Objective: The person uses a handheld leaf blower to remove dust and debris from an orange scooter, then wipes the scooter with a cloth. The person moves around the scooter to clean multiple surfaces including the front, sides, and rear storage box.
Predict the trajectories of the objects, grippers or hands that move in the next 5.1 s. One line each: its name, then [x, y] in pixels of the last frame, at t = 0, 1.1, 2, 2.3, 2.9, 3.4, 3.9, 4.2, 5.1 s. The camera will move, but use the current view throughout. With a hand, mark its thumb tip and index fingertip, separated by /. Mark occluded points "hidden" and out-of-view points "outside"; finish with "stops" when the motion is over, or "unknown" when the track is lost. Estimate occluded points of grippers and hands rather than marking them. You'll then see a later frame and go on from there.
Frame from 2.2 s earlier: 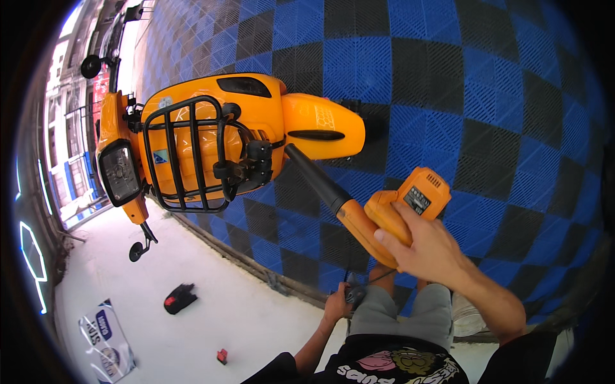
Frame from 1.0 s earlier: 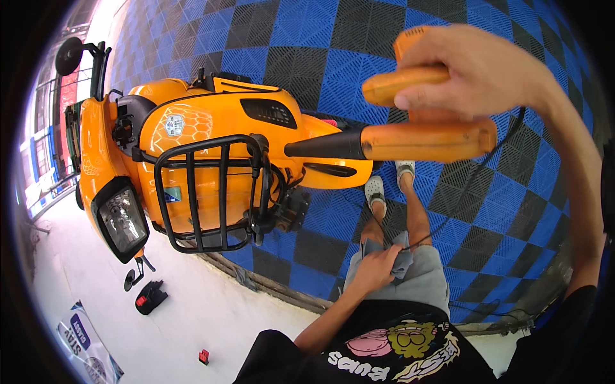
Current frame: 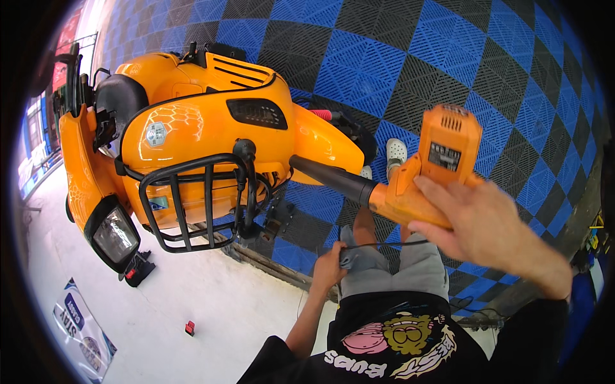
orange handheld leaf blower: [418, 192] [414, 197] [327, 122] [336, 116] [391, 150] [398, 172] [398, 189] [403, 169] [400, 111]
grey cloth: [352, 256] [74, 171] [127, 122] [130, 112] [170, 96] [205, 91] [219, 86] [237, 84] [263, 79]
left hand: [346, 264]/[343, 244] [113, 192]/[99, 184] [127, 143]/[122, 132] [131, 130]/[127, 120] [164, 116]/[161, 97] [197, 104]/[197, 92] [211, 97]/[208, 91] [230, 92]/[220, 88] [259, 84]/[250, 80]
right hand: [419, 231]/[426, 183] [423, 239]/[430, 189] [352, 157]/[349, 115] [345, 145]/[358, 113] [399, 179]/[404, 140] [402, 207]/[407, 167] [398, 213]/[408, 184] [400, 185]/[406, 166] [392, 118]/[401, 120]

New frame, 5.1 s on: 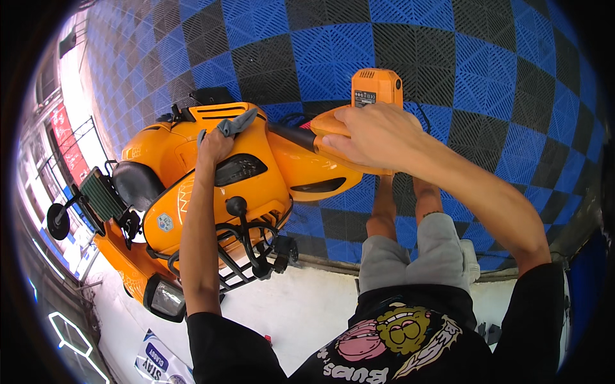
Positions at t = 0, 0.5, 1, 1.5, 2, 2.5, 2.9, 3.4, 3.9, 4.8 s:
orange handheld leaf blower: [346, 123] [391, 186] [381, 195] [398, 196] [398, 160] [411, 156] [447, 190] [423, 220] [375, 232] [376, 277]
grey cloth: [234, 126] [238, 129] [240, 128] [241, 129] [242, 126] [265, 137] [331, 217] [407, 222] hidden hidden
left hand: [231, 134]/[225, 130] [233, 141]/[227, 140] [237, 139]/[227, 139] [238, 143]/[228, 143] [234, 141]/[230, 137] [250, 160]/[257, 136] [318, 247]/[321, 225] [409, 228]/[403, 203] [458, 197]/[451, 173] [428, 262]/[428, 246]
right hand: [335, 140]/[354, 130] [374, 230]/[386, 195] [364, 236]/[377, 204] [376, 236]/[391, 204] [375, 195]/[387, 171] [394, 197]/[402, 172] [429, 226]/[442, 204] [423, 236]/[432, 207] [376, 254]/[375, 222] [377, 287]/[390, 269]

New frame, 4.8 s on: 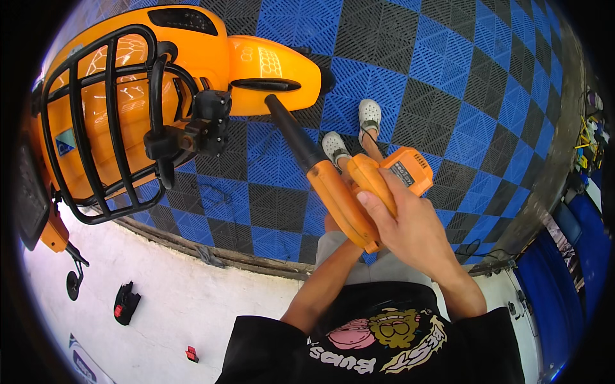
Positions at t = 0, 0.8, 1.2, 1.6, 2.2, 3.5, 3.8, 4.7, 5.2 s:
orange handheld leaf blower: [360, 187] [337, 165] [324, 150] [311, 153] [297, 151] [369, 80] [357, 29] outside outside
grey cloth: hidden [302, 272] [316, 267] [312, 259] [309, 257] [319, 249] [315, 232] [349, 164] [356, 147]
left hand: [391, 228]/[388, 210] [304, 273]/[293, 260] [318, 266]/[307, 255] [314, 258]/[303, 247] [309, 256]/[301, 248] [327, 248]/[316, 235] [325, 235]/[315, 218] [364, 163]/[344, 154] [372, 146]/[354, 137]
right hand: [368, 198]/[379, 177] [339, 179]/[343, 168] [319, 169]/[326, 158] [311, 178]/[313, 156] [298, 171]/[300, 152] [379, 97]/[369, 82] [364, 34]/[356, 30] outside outside

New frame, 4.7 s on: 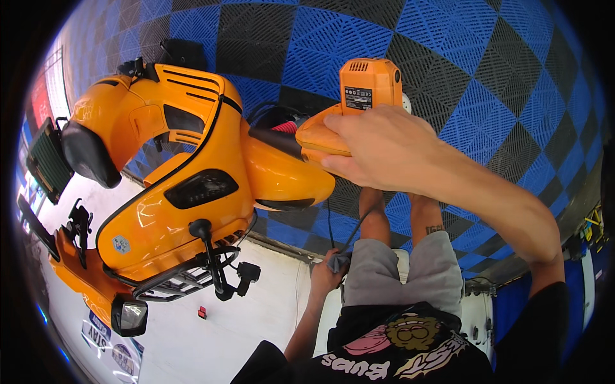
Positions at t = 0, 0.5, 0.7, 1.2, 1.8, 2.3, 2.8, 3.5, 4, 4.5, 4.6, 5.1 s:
orange handheld leaf blower: [336, 125] [361, 98] [374, 102] [361, 116] [392, 126] [379, 104] [337, 79] [306, 69] [309, 55] [334, 74] [335, 74] [320, 69]
grey cloth: [338, 262] [342, 264] [345, 263] [343, 264] [348, 263] [348, 258] [344, 246] [346, 242] [358, 242] [374, 241] [374, 240] [373, 235]
left hand: [348, 265]/[338, 251] [353, 266]/[344, 254] [355, 263]/[347, 250] [347, 265]/[339, 251] [353, 264]/[345, 250] [356, 261]/[348, 245] [355, 254]/[345, 233] [360, 250]/[352, 230] [372, 245]/[361, 228] [388, 244]/[376, 227] [389, 243]/[378, 228] [386, 235]/[372, 226]
right hand: [337, 160]/[349, 143] [353, 116]/[370, 101] [368, 132]/[382, 111] [355, 157]/[367, 130] [382, 172]/[395, 147] [359, 147]/[375, 129] [324, 120]/[335, 108] [293, 114]/[307, 91] [292, 97]/[301, 89] [319, 134]/[332, 113] [320, 133]/[330, 108] [313, 122]/[321, 94]

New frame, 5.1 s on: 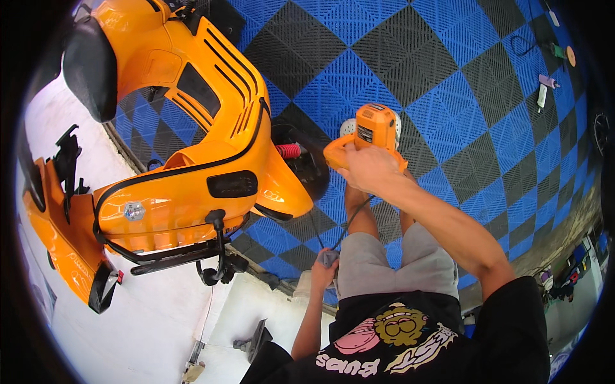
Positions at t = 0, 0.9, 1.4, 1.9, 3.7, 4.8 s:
orange handheld leaf blower: [365, 139] [369, 168] [352, 134] [381, 212] [239, 343] [198, 195]
grey cloth: [328, 257] [332, 250] [333, 243] [329, 270] [230, 325] [176, 281]
left hand: [338, 260]/[328, 250] [336, 250]/[324, 242] [338, 241]/[326, 233] [337, 266]/[323, 260] [225, 324]/[223, 326] [175, 279]/[170, 276]
right hand: [344, 173]/[355, 155] [372, 187]/[379, 164] [350, 144]/[357, 124] [391, 238]/[395, 202] [236, 348]/[240, 343] [191, 186]/[198, 185]

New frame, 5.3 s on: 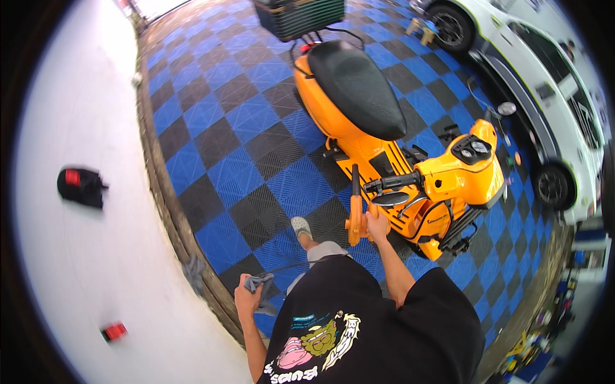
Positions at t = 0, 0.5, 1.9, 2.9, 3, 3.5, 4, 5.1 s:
orange handheld leaf blower: [357, 216] [338, 189] [336, 102] [331, 97] [335, 90] [319, 74] [314, 64] [298, 89]
grey cloth: [259, 288] [220, 189] [244, 96] [249, 88] [249, 86] [240, 80] [231, 83] [226, 93]
left hand: [262, 284]/[252, 278] [220, 182]/[212, 176] [247, 94]/[243, 88] [252, 91]/[255, 83] [250, 88]/[253, 81] [242, 82]/[243, 75] [233, 84]/[234, 78] [229, 94]/[231, 87]
right hand: [367, 212]/[369, 217] [345, 194]/[350, 196] [365, 97]/[360, 101] [355, 81]/[360, 92] [358, 74]/[363, 85] [345, 53]/[349, 65] [336, 43]/[341, 54] [319, 72]/[328, 83]

